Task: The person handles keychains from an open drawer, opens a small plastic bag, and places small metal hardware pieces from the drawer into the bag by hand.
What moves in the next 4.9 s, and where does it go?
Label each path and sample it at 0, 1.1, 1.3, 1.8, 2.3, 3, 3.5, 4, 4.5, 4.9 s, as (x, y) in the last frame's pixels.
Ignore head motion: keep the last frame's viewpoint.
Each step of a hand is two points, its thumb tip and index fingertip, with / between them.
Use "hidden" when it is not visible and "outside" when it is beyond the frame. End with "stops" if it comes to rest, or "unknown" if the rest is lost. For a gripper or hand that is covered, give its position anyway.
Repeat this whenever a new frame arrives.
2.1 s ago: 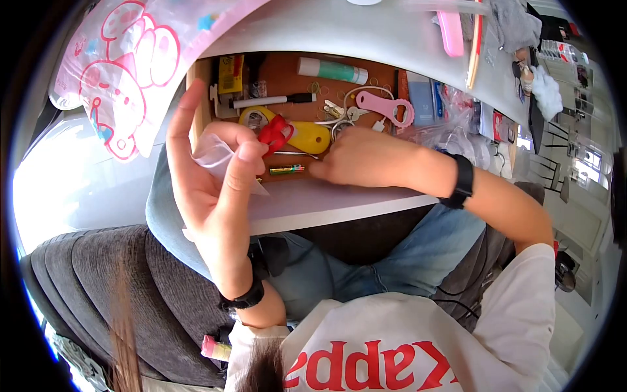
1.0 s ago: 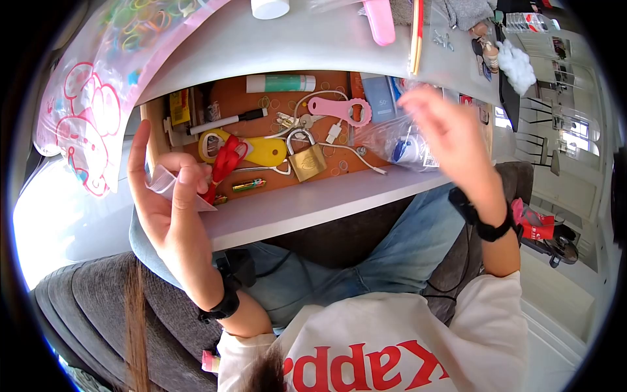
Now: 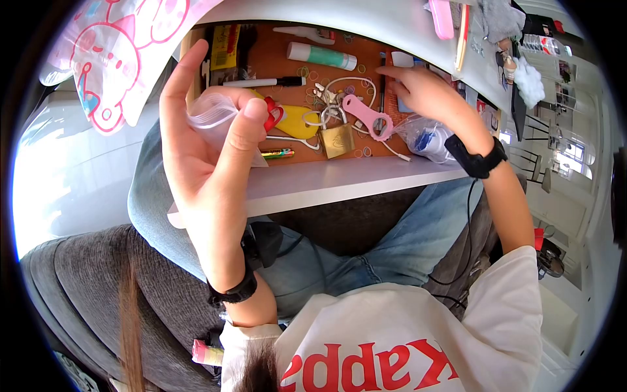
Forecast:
small clear zip bag: (219, 125) (220, 132) (219, 129) (218, 131) (218, 127) (245, 120) (430, 170) (437, 175) (424, 159) (428, 156)
small metal hardware pieces: hidden hidden hidden hidden hidden hidden (492, 176) (481, 171) (461, 164) (455, 158)
left hand: (251, 104)/(209, 53) (254, 106)/(208, 51) (254, 106)/(208, 50) (255, 107)/(209, 51) (256, 106)/(208, 53) (285, 107)/(232, 48) (439, 185)/(448, 117) (440, 198)/(458, 127) (423, 171)/(431, 112) (430, 166)/(424, 147)
right hand: (393, 84)/(379, 70) (373, 49)/(381, 41) (363, 41)/(370, 30) (367, 37)/(368, 24) (362, 42)/(366, 30) (372, 80)/(405, 95) (506, 154)/(470, 165) (487, 159)/(458, 163) (470, 163)/(441, 154) (463, 157)/(441, 146)

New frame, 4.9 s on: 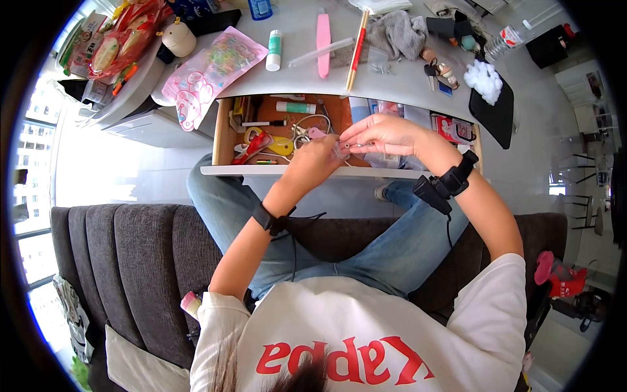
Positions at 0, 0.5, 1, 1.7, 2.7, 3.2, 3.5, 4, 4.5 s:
small clear zip bag: (340, 151) (344, 149) (343, 148) (341, 145) (291, 122) (284, 119) (285, 117) (285, 117) (279, 117)
pink bottle opener: (317, 134) (317, 134) (317, 134) (317, 134) (324, 139) (325, 129) (316, 125) (298, 118) (275, 110)
small metal hardware pieces: (353, 146) (356, 140) (360, 135) (347, 138) hidden hidden hidden hidden hidden
left hand: (344, 158)/(335, 145) (348, 153)/(337, 144) (349, 153)/(335, 145) (348, 151)/(336, 140) (301, 120)/(295, 116) (291, 119)/(285, 110) (289, 119)/(283, 107) stops
right hand: (355, 142)/(340, 140) (356, 142)/(342, 137) (355, 125)/(347, 134) (351, 130)/(342, 133) (340, 144)/(340, 139) (341, 133)/(343, 130) (334, 129)/(336, 127) (324, 119)/(326, 121) (333, 117)/(333, 115)

